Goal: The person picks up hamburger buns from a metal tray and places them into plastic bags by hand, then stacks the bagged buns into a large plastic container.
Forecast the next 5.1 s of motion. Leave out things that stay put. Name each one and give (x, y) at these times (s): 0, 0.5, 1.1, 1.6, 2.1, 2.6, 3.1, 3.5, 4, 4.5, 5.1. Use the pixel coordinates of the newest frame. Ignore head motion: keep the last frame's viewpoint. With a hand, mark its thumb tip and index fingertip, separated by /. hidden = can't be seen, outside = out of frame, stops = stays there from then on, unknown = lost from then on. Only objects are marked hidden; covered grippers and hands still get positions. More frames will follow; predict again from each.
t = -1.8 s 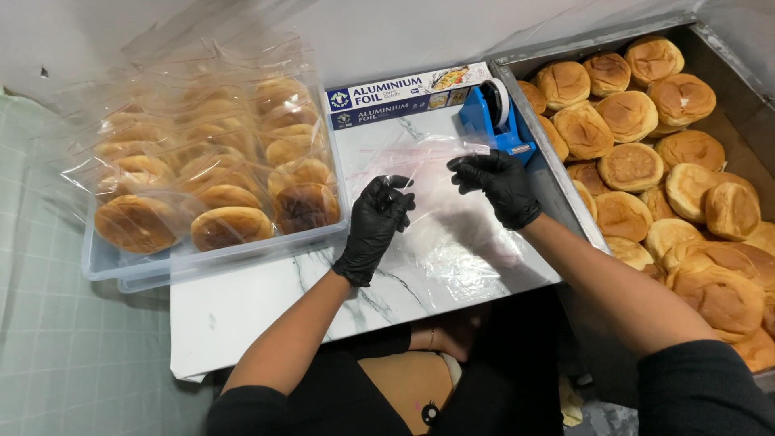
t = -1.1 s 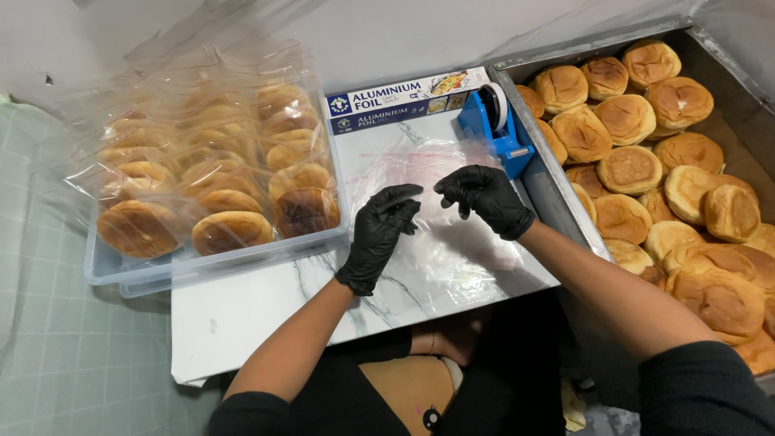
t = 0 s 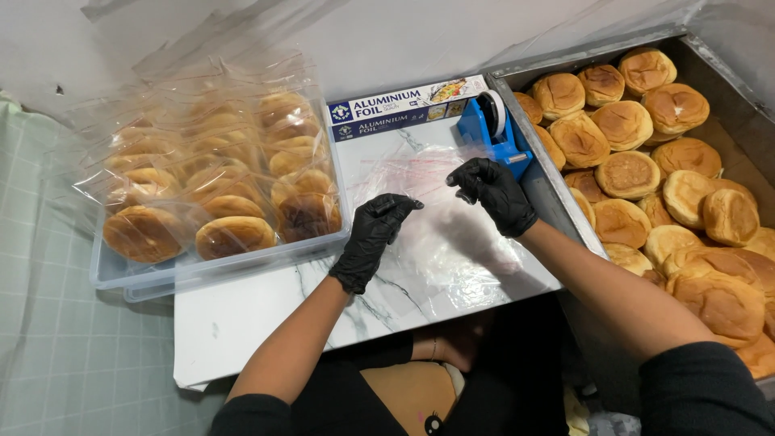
clear plastic zip bag: (443, 223) (448, 217) (434, 214) (431, 219) (436, 221) (437, 219) (437, 221) (431, 226) (435, 227) (446, 220) (449, 243)
left hand: (412, 203)/(411, 204) (410, 204)/(406, 217) (423, 215)/(434, 196) (406, 198)/(394, 174) (403, 198)/(400, 194) (403, 195)/(403, 185) (398, 194)/(402, 189) (395, 203)/(394, 201) (390, 195)/(389, 198) (415, 211)/(403, 187) (364, 197)/(410, 187)
right hand: (452, 174)/(450, 179) (471, 159)/(467, 156) (432, 208)/(434, 155) (447, 188)/(438, 161) (447, 180)/(451, 173) (448, 182)/(453, 172) (457, 180)/(459, 180) (455, 191)/(440, 189) (456, 189)/(451, 205) (472, 156)/(468, 172) (461, 181)/(456, 209)

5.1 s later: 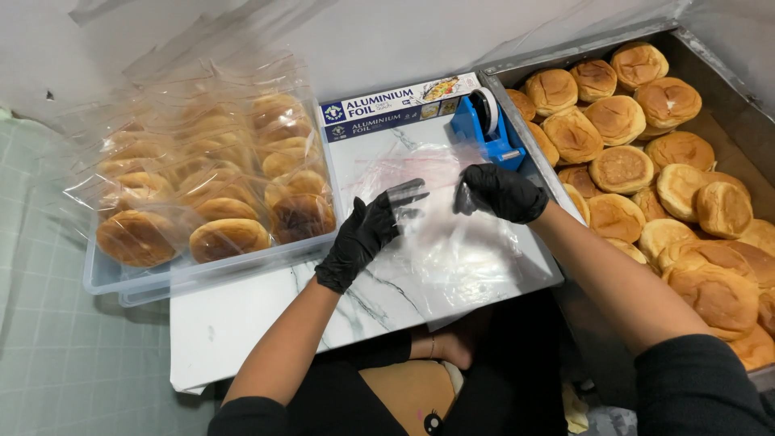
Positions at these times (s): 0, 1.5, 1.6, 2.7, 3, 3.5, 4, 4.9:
clear plastic zip bag: (446, 240) (429, 216) (431, 214) (420, 215) (427, 215) (419, 250) (441, 251) (445, 227)
golden-brown hamburger bun: (723, 210) (723, 210) (735, 207) (724, 173) (682, 175) (527, 160) (451, 172) (435, 199)
left hand: (360, 196)/(406, 184) (410, 215)/(407, 213) (408, 215)/(405, 211) (403, 215)/(403, 210) (410, 212)/(410, 211) (391, 220)/(392, 214) (424, 240)/(433, 229) (400, 202)/(410, 216)
right hand: (456, 178)/(452, 206) (711, 152)/(723, 138) (733, 180)/(773, 168) (762, 163)/(758, 144) (706, 162)/(701, 143) (531, 149)/(543, 120) (456, 173)/(466, 128) (437, 219)/(433, 160)

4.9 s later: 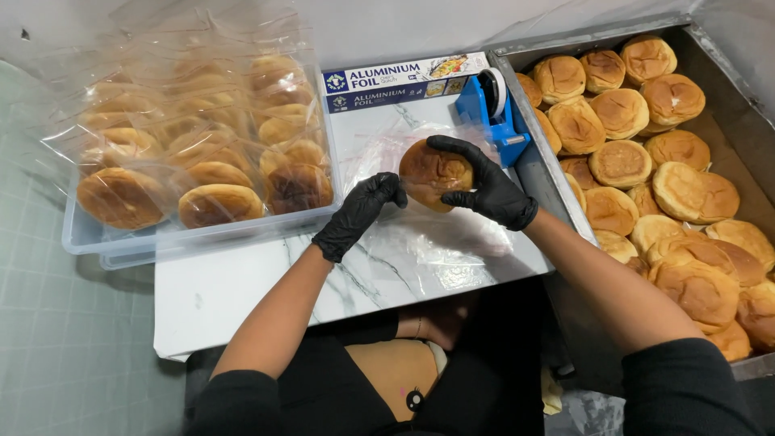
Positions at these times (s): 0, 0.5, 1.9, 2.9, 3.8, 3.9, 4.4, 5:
clear plastic zip bag: (442, 206) (445, 209) (429, 201) (459, 148) (432, 168) stops
golden-brown hamburger bun: (436, 174) (442, 200) (422, 202) (460, 146) (415, 172) (417, 172) (421, 178) (416, 173)
left hand: (397, 178)/(406, 193) (398, 180)/(405, 196) (405, 179)/(386, 185) (371, 157)/(405, 154) (408, 179)/(401, 156) (409, 176)/(401, 152) (413, 185)/(403, 151) (404, 170)/(397, 146)
right hand: (434, 197)/(435, 135) (435, 181)/(426, 156) (442, 175)/(437, 136) (479, 141)/(481, 116) (476, 151)/(464, 154) (491, 138)/(464, 146) (458, 159)/(449, 145) (459, 167)/(458, 160)

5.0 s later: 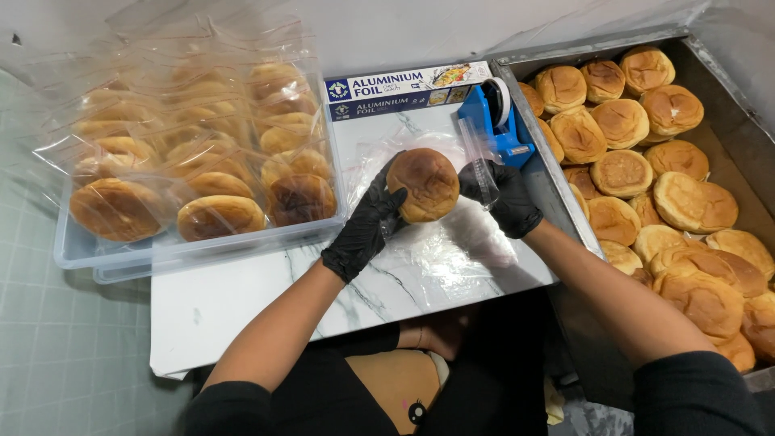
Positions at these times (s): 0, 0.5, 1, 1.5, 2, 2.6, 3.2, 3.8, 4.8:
clear plastic zip bag: (442, 179) (434, 185) (433, 188) (432, 190) (433, 192) (438, 194) (426, 179) (432, 167) (448, 162)
golden-brown hamburger bun: (423, 184) (410, 191) (407, 191) (405, 194) (407, 200) (416, 207) (405, 189) (412, 181) (441, 180)
left hand: (410, 181)/(402, 157) (408, 181)/(404, 165) (404, 184)/(402, 170) (415, 183)/(405, 163) (421, 194)/(411, 169) (417, 200)/(415, 182) (391, 181)/(394, 165) (405, 185)/(401, 168) (398, 174)/(406, 163)
right hand: (463, 177)/(462, 169) (447, 204)/(442, 196) (445, 205)/(440, 201) (450, 204)/(449, 203) (453, 202)/(437, 194) (456, 209)/(441, 171) (510, 148)/(474, 149) (487, 154)/(482, 156) (482, 149)/(483, 163)

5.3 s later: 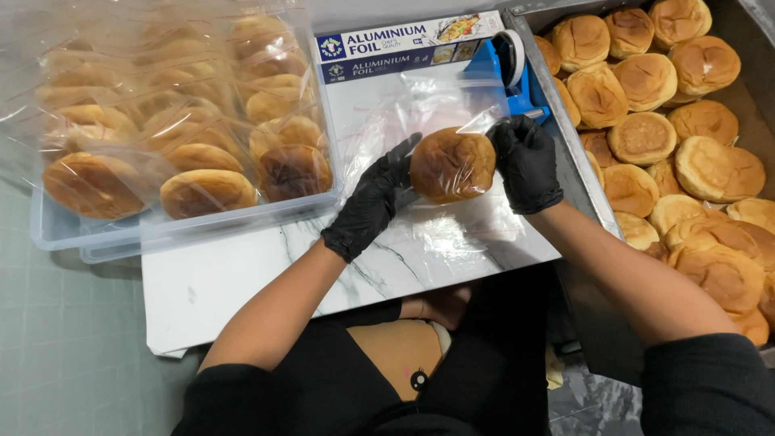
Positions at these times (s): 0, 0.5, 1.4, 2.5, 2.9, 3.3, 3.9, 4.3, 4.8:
clear plastic zip bag: (455, 143) (437, 148) (429, 129) (454, 148) (450, 145) (447, 139) (436, 132) (429, 122) (422, 117)
golden-brown hamburger bun: (452, 165) (432, 164) (423, 149) (442, 165) (440, 167) (442, 160) (431, 153) (423, 142) (416, 134)
left hand: (421, 163)/(424, 142) (421, 168)/(411, 137) (409, 158)/(402, 137) (436, 187)/(416, 125) (399, 149)/(394, 154) (395, 145)/(393, 155) (418, 168)/(409, 141) (409, 159)/(399, 137) (403, 152)/(391, 132)
right hand: (496, 122)/(498, 131) (468, 143)/(470, 139) (501, 115)/(506, 117) (435, 181)/(446, 127) (440, 179)/(445, 123) (447, 164)/(452, 114) (464, 131)/(467, 120) (466, 130)/(468, 123) (458, 144)/(461, 141)

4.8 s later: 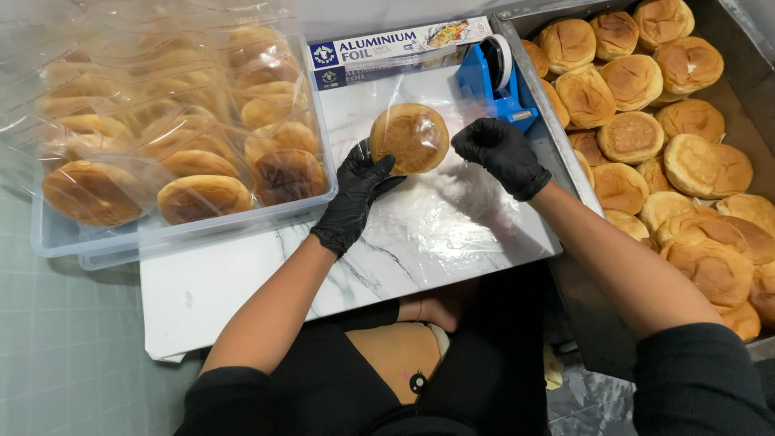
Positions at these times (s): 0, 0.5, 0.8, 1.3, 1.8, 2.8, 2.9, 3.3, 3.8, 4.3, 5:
clear plastic zip bag: (414, 121) (421, 123) (423, 123) (423, 125) (427, 124) (412, 131) (413, 133) (428, 132) (459, 128) (444, 127) (416, 150)
golden-brown hamburger bun: (409, 138) (417, 141) (416, 144) (415, 145) (423, 144) (408, 152) (408, 152) (427, 150) (447, 150) (443, 150) (418, 171)
left hand: (396, 156)/(385, 136) (387, 149)/(391, 137) (379, 143)/(388, 137) (372, 154)/(382, 138) (382, 150)/(389, 134) (404, 157)/(388, 135) (402, 156)/(386, 134) (430, 182)/(425, 147) (424, 194)/(407, 135) (388, 155)/(388, 157) (405, 187)/(396, 157)
right hand: (450, 147)/(454, 144) (452, 138)/(451, 138) (456, 138)/(460, 135) (453, 141)/(456, 137) (462, 134)/(465, 136) (480, 132)/(478, 123) (458, 155)/(456, 138) (422, 189)/(435, 138) (447, 151)/(452, 123) (452, 146)/(455, 119) (451, 158)/(435, 139)

